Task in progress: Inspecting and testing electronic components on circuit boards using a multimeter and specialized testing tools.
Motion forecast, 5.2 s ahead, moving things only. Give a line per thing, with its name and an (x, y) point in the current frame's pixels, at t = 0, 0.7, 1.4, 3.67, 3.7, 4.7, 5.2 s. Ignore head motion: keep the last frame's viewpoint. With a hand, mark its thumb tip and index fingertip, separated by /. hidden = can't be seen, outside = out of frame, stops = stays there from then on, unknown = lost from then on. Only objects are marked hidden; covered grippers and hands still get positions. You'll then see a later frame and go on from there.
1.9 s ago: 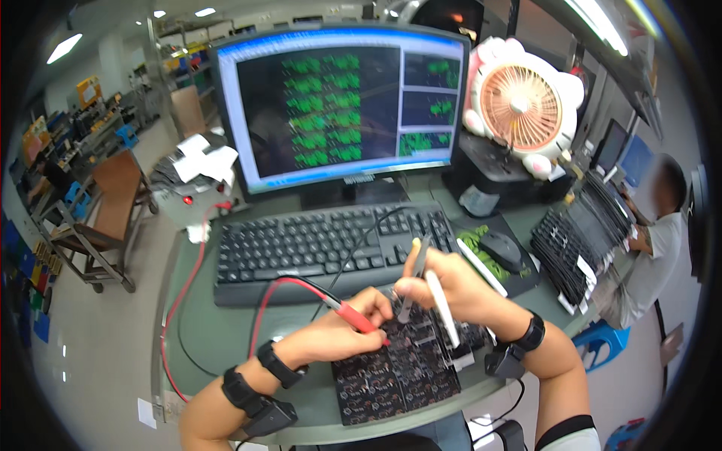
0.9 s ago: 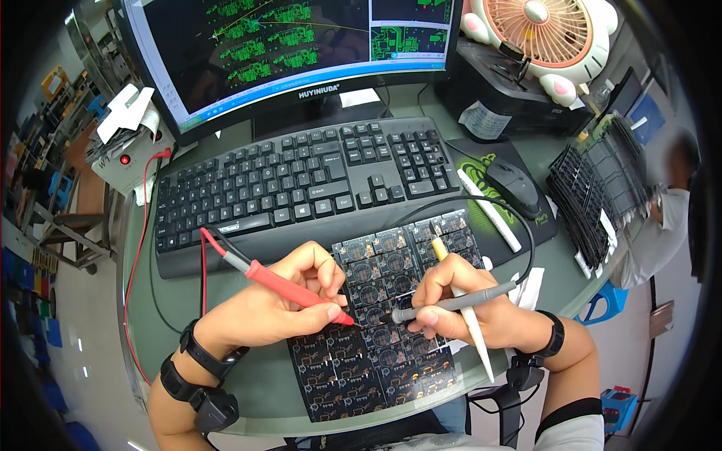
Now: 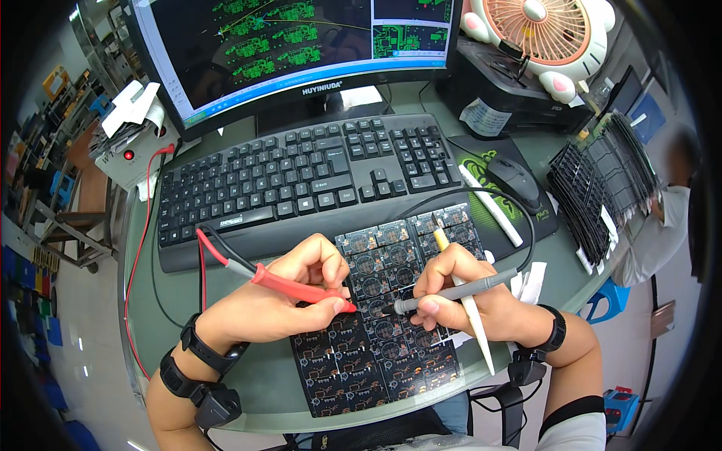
red test probe: (293, 289) (295, 289) (316, 299) (297, 295) stops
grey test probe: (456, 293) (454, 291) (456, 298) (469, 286) stops
right hand: (420, 306)/(429, 292) (416, 305)/(425, 289) (412, 319)/(426, 298) (418, 302)/(436, 287) stops

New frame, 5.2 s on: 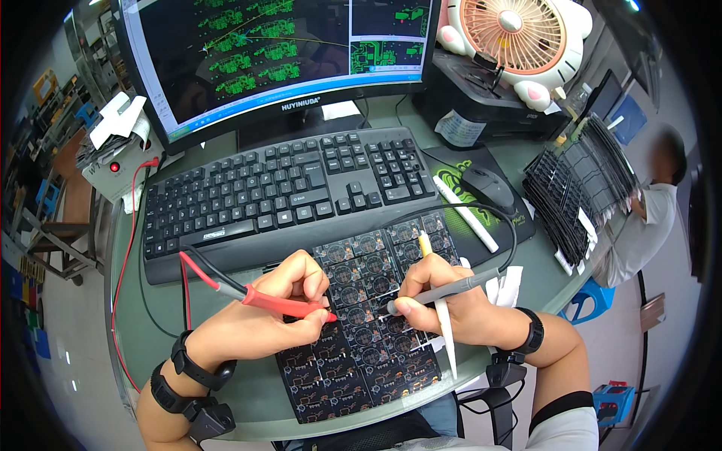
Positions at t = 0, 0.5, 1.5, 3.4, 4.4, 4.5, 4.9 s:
grey test probe: (443, 291) (441, 288) (291, 243) stops
left hand: (323, 318)/(310, 296) (325, 316)/(309, 294) (327, 315)/(325, 287) stops
right hand: (393, 310)/(410, 293) (389, 308)/(409, 291) (407, 327)/(393, 316) (399, 320)/(408, 309) stops

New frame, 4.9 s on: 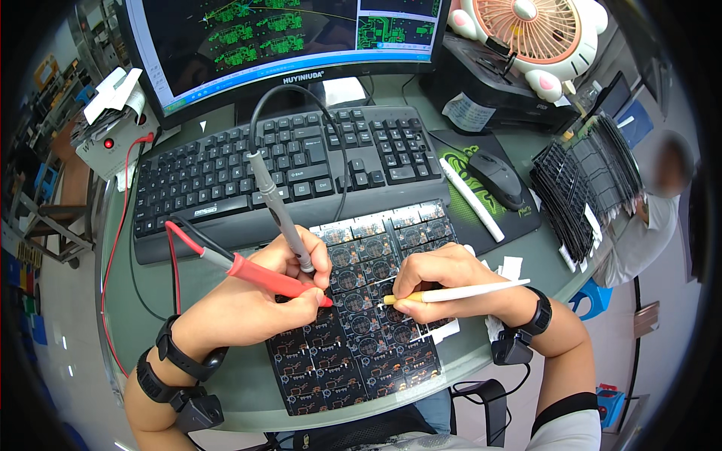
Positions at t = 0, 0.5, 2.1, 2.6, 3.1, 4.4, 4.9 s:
red test probe: (271, 281) (271, 280) hidden (271, 279) (269, 278) (282, 311) (283, 312)
grey test probe: (282, 216) (282, 216) hidden (283, 213) (281, 213) (301, 249) (302, 250)
white craft knife with yellow collar: (453, 293) (454, 293) (459, 298) (459, 298) (459, 300) hidden (457, 309)

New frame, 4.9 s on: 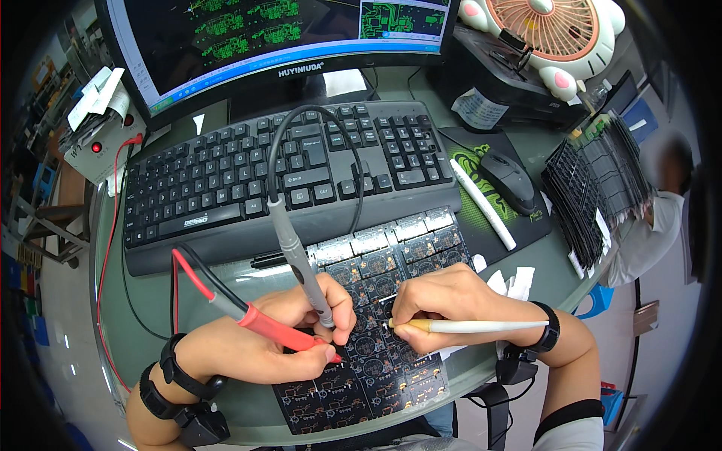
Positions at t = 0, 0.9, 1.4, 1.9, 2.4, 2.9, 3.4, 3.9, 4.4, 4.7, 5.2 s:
red test probe: (282, 333) (280, 331) (291, 334) (254, 283) (263, 314) (261, 315) (266, 312) (275, 306) (279, 290) (275, 279) (288, 276)
grey test probe: (301, 265) (300, 263) (335, 275) (465, 248) (468, 294) (470, 297) (468, 299) (457, 292) (267, 227) (253, 219) (267, 222)
white craft knife with yellow collar: (467, 326) (473, 317) (428, 330) (508, 261) (461, 312) (459, 312) (459, 313) (457, 317) (484, 280) (428, 228) (489, 276)
black circuit board panel: (357, 330) (357, 330) (357, 330) (357, 330) (357, 330) (357, 330) (357, 330) (357, 330) (357, 330) (357, 330) (379, 311)
left hand: (330, 357)/(343, 326) (328, 357)/(340, 325) (342, 369)/(350, 349) (321, 298)/(310, 280) (325, 332)/(307, 296) (321, 330)/(304, 295) (325, 328)/(304, 292) (327, 325)/(309, 294) (341, 318)/(336, 297) (333, 297)/(322, 286) (328, 290)/(320, 280)
right hand: (400, 332)/(411, 320) (405, 330)/(413, 316) (328, 328)/(326, 294) (441, 263)/(447, 262) (399, 320)/(424, 303) (396, 322)/(424, 305) (397, 320)/(424, 305) (397, 319)/(421, 302) (403, 247)/(399, 241) (396, 201)/(397, 190) (468, 261)/(476, 247)

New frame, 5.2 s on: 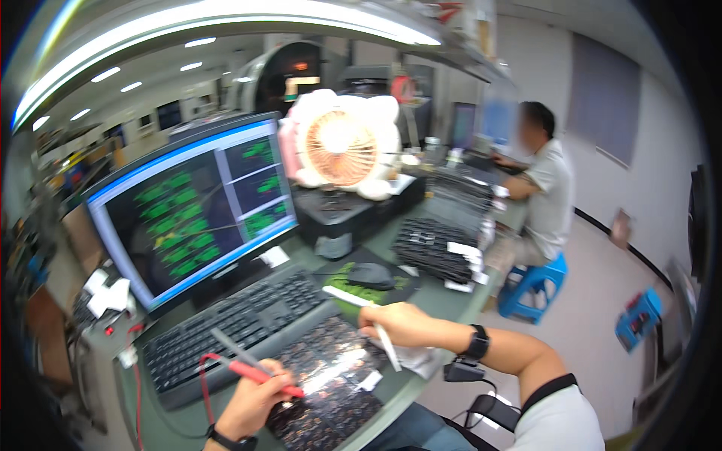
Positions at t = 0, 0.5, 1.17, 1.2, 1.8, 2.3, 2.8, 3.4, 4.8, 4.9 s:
red test probe: (262, 378) (245, 373) (244, 374) (244, 375) (234, 374) (227, 375) (238, 380) (264, 388) (209, 426) (206, 428)
grey test probe: (241, 354) (234, 351) (236, 357) (235, 358) (223, 357) (215, 360) (223, 362) (249, 367) (193, 404) (190, 405)
white craft knife with yellow collar: (384, 336) (405, 319) (382, 291) (380, 291) (365, 310) (350, 342) (429, 299) (443, 330) (455, 314) (494, 323)
black circuit board panel: (319, 381) (332, 353) (320, 341) (318, 343) (299, 317) (279, 307) (360, 238) (435, 246) stops
bunch of white paper slips: (420, 359) (420, 359) (420, 359) (420, 359) (420, 359) (420, 359) (420, 359) (420, 359) (479, 297) (511, 307)
left hand: (285, 378)/(279, 375) (246, 355)/(264, 372) (248, 361)/(274, 359) (250, 362)/(277, 361) (240, 357)/(260, 349) (233, 357)/(254, 341) (243, 357)/(265, 341) (274, 375)/(291, 379) (212, 410)/(226, 419) (213, 413)/(225, 421)
right hand: (362, 335)/(365, 325) (374, 322)/(375, 311) (349, 293)/(347, 287) (349, 288)/(346, 285) (330, 310)/(321, 276) (314, 341)/(302, 314) (397, 276)/(392, 257) (419, 322)/(421, 316) (435, 320)/(442, 305) (468, 332)/(471, 318)

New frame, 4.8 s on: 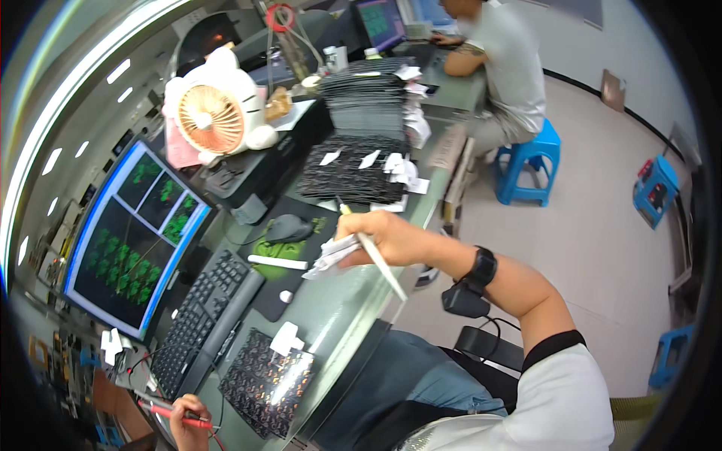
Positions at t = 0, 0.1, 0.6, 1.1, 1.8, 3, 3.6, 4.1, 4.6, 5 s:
red test probe: (184, 418) (181, 420) (183, 429) (193, 415) (213, 386) (202, 430) (170, 397) (232, 363) (160, 404) hidden
grey test probe: (167, 405) (164, 406) (167, 416) (177, 404) (194, 378) (193, 421) (160, 389) (221, 355) (150, 392) hidden
white craft knife with yellow collar: (375, 254) (437, 251) (449, 252) (472, 274) (339, 370) (339, 374) (292, 272) (299, 262) (289, 251) (291, 252)
black circuit board panels with white tags: (267, 382) (267, 382) (267, 382) (267, 382) (258, 388) (260, 383) (246, 382) stops
bunch of white paper slips: (333, 255) (395, 260) hidden hidden hidden hidden hidden hidden hidden hidden
left hand: (182, 405)/(196, 410) (183, 407)/(193, 412) (182, 416)/(194, 419) (186, 398)/(206, 399) (206, 372)/(224, 365) (197, 414)/(226, 423) (167, 376)/(190, 380) (244, 352)/(254, 346) (161, 392)/(175, 397) unknown
right hand: (346, 268)/(353, 246) (400, 273)/(403, 251) (441, 249)/(448, 234) (462, 286)/(464, 283) (325, 381)/(328, 363) (331, 388)/(330, 367) (282, 288)/(284, 267) (290, 272)/(293, 254) (269, 253)/(278, 242) (272, 251)/(278, 243)

